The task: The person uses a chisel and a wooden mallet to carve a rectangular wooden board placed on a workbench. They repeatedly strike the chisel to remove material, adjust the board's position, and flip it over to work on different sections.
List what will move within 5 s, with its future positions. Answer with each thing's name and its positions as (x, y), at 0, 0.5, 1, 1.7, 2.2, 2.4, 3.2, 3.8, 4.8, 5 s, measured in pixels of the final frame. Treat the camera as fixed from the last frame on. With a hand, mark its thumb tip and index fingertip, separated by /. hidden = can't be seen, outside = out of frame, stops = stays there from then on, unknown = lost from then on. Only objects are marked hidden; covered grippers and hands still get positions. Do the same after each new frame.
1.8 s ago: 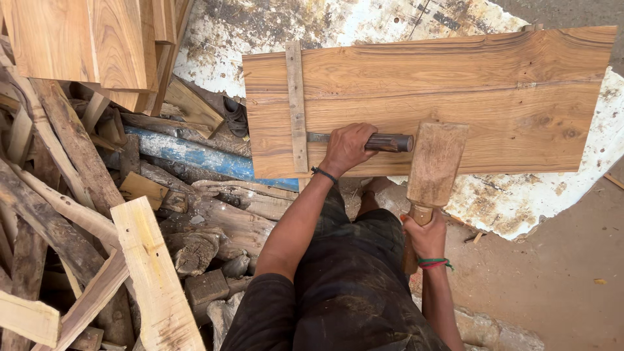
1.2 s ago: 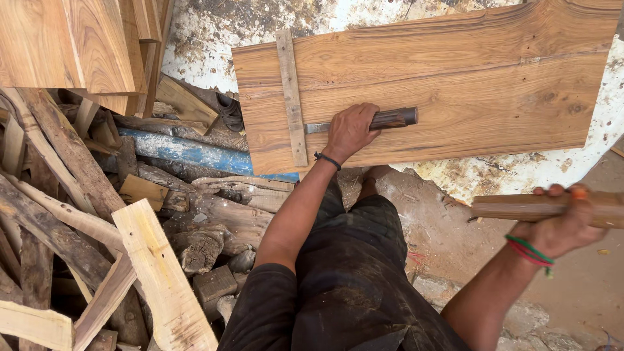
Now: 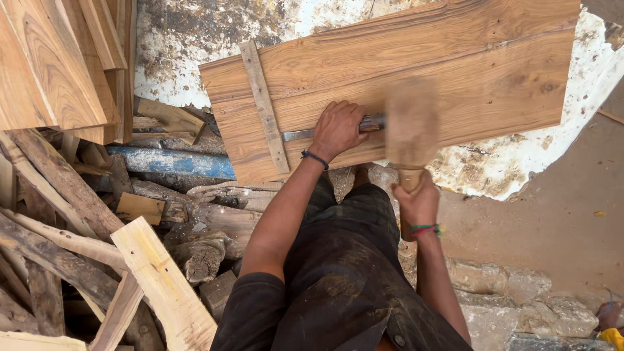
wide wooden board: (390, 83) (390, 83) (390, 83) (390, 83) (390, 83) (390, 83) (390, 83) (394, 77) (380, 62) (385, 72)
dark-handled chisel: (339, 129) (337, 127) (337, 127) (331, 135) (332, 125) (334, 128) (338, 123) (329, 119) stops
wooden mallet: (410, 151) (602, 175) (429, 143) (397, 156) (566, 150) (393, 143) (384, 141) (542, 109) (378, 122) (400, 123)
left hand: (364, 141)/(358, 124) (373, 140)/(358, 113) (369, 144)/(358, 112) (370, 145)/(358, 110) (368, 122)/(350, 104) (361, 108)/(350, 106) (353, 95)/(341, 88) (226, 140)/(207, 138) (235, 162)/(253, 156) (235, 159)/(252, 155)
right hand: (395, 184)/(411, 171) (579, 168)/(592, 161) (415, 185)/(424, 175) (394, 192)/(405, 174) (508, 161)/(528, 154) (385, 181)/(399, 162) (404, 181)/(419, 157) (505, 146)/(515, 138) (390, 161)/(402, 144) (420, 163)/(426, 148)

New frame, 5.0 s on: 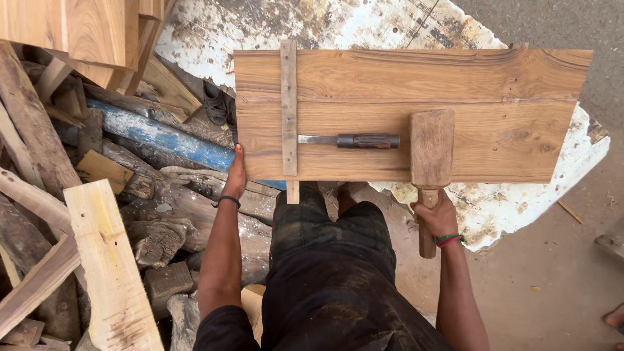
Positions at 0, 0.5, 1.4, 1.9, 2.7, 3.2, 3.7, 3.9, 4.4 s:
wide wooden board: (406, 115) (398, 107) (400, 104) (392, 121) (403, 123) stops
dark-handled chisel: (349, 140) (349, 140) (349, 140) (349, 140) (351, 151) (346, 162) (329, 154) (330, 148) (319, 170)
wooden mallet: (431, 171) (618, 272) (519, 193) (455, 158) (481, 144) stops
left hand: (236, 145)/(249, 146) (235, 138)/(246, 143) (231, 137)/(238, 146) (243, 153)/(226, 148) (391, 164)/(389, 149) (395, 181)/(387, 163) (376, 168)/(372, 156) stops
right hand: (415, 206)/(423, 194) (613, 263)/(613, 262) (463, 205)/(475, 201) (431, 185)/(456, 185) (418, 112)/(436, 97) (413, 113)/(428, 100) (407, 105)/(422, 91) (404, 100)/(420, 87) (398, 125)/(416, 113)

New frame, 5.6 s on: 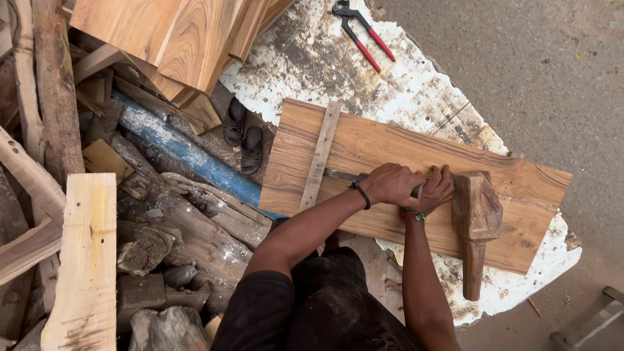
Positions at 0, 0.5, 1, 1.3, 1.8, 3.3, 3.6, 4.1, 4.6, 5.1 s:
wide wooden board: (409, 185) (409, 185) (409, 185) (409, 185) (409, 185) (407, 165) (402, 174) (388, 160) stops
dark-handled chisel: (365, 179) (371, 158) (349, 162) (391, 123) (239, 197) (259, 187) (251, 160) (292, 225) (332, 223) (366, 190)
wooden mallet: (476, 226) (476, 226) (476, 226) (476, 226) (476, 226) (476, 226) (476, 226) (476, 226) (476, 226) (455, 199)
narrow wooden strip with nails: (321, 156) (321, 156) (321, 156) (306, 140) (299, 152) (540, 177) (621, 337) outside hidden hidden
left hand: (417, 200)/(410, 188) (411, 175)/(407, 167) (397, 182)/(391, 171) (439, 118)/(425, 110) (259, 153)/(235, 138) (294, 160)/(274, 153) (296, 168)/(276, 154) (370, 250)/(353, 241) (407, 268)/(388, 261) (425, 247)/(405, 237)
right hand: (420, 172)/(434, 167) (419, 168)/(437, 161) (420, 163)/(435, 157) (415, 166)/(429, 159) (327, 197)/(335, 174) (605, 187)/(607, 186) outside outside (511, 343)/(511, 341) (439, 254)/(461, 251)

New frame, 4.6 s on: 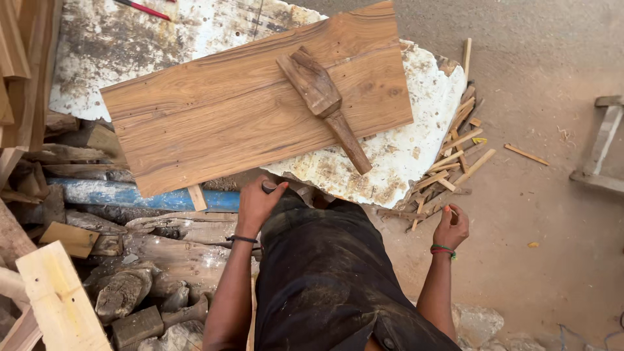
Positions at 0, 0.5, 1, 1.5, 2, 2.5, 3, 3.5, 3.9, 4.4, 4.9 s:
wide wooden board: (261, 102) (261, 102) (261, 102) (261, 102) (219, 97) (233, 95) (271, 119) (285, 140) (275, 149) (226, 139) (214, 142)
dark-handled chisel: (265, 190) (273, 142) (173, 50) (176, 69) (179, 46) (179, 46) (179, 46) (179, 46) (179, 46) (179, 46) (200, 56)
wooden mallet: (324, 102) (328, 100) (332, 79) (216, 16) (174, 28) (209, 26) stops
left hand: (287, 182)/(272, 187) (246, 148)/(226, 150) (144, 41)/(145, 41) (114, 65)/(101, 48) (114, 151)/(104, 152) (249, 186)/(251, 186) (227, 188)/(232, 176) (223, 194)/(229, 188) (210, 191)/(223, 189) (193, 182)/(204, 180) (211, 182)/(224, 182)
right hand: (446, 200)/(449, 199) (335, 157)/(353, 143) (322, 134)/(337, 136) (204, 50)/(216, 34) (162, 50)/(175, 39) (339, 58)/(349, 55) (407, 120)/(423, 136) (424, 157)/(442, 179) (409, 176)/(432, 198) (201, 102)/(209, 95) (139, 81)/(161, 67)

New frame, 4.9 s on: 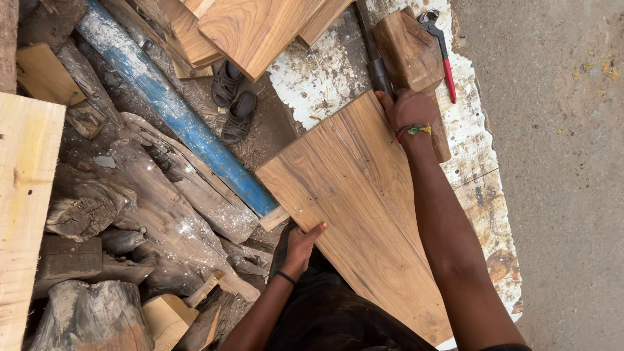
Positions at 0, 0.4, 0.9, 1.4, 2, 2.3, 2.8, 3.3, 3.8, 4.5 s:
wide wooden board: (375, 219) (371, 220) (366, 205) (377, 209) (376, 206) (368, 192) (364, 188) (365, 191) (386, 221) (395, 296)
dark-handled chisel: (376, 60) (373, 60) (438, 181) (408, 197) (415, 196) (429, 226) (469, 263) (457, 265) (423, 269) (402, 278)
left hand: (323, 228)/(322, 225) (321, 225)/(320, 221) (314, 202)/(312, 200) (318, 196)/(314, 193) (321, 195)/(312, 197) (322, 205)/(313, 188) (311, 195)/(310, 185) (316, 195)/(305, 179) (330, 270)/(315, 241) (362, 336)/(345, 312)
right hand: (378, 94)/(401, 105) (378, 99)/(400, 91) (442, 223)/(447, 219) (405, 245)/(421, 240) (408, 245)/(425, 238) (415, 271)/(431, 266) (454, 286)/(454, 290) (443, 300)/(442, 300) outside/(427, 345) outside

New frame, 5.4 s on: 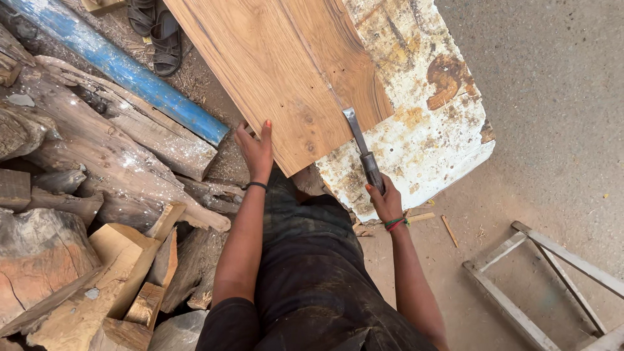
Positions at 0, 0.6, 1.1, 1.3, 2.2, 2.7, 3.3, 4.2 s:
dark-handled chisel: (366, 154) (388, 177) (392, 171) (392, 164) (382, 158) (384, 163) (386, 170) (406, 180)
left hand: (269, 121)/(245, 119) (298, 86)/(270, 61) (298, 85)/(273, 66) (298, 78)/(273, 58) (295, 80)/(265, 65) (292, 79)/(265, 66) (294, 81)/(269, 69) (294, 84)/(271, 74)
right hand: (368, 185)/(374, 173) (390, 209)/(398, 190) (400, 200)/(405, 180) (402, 198)/(407, 178) (391, 188)/(397, 168) (393, 193)/(399, 173) (398, 199)/(403, 179) (414, 208)/(422, 189)

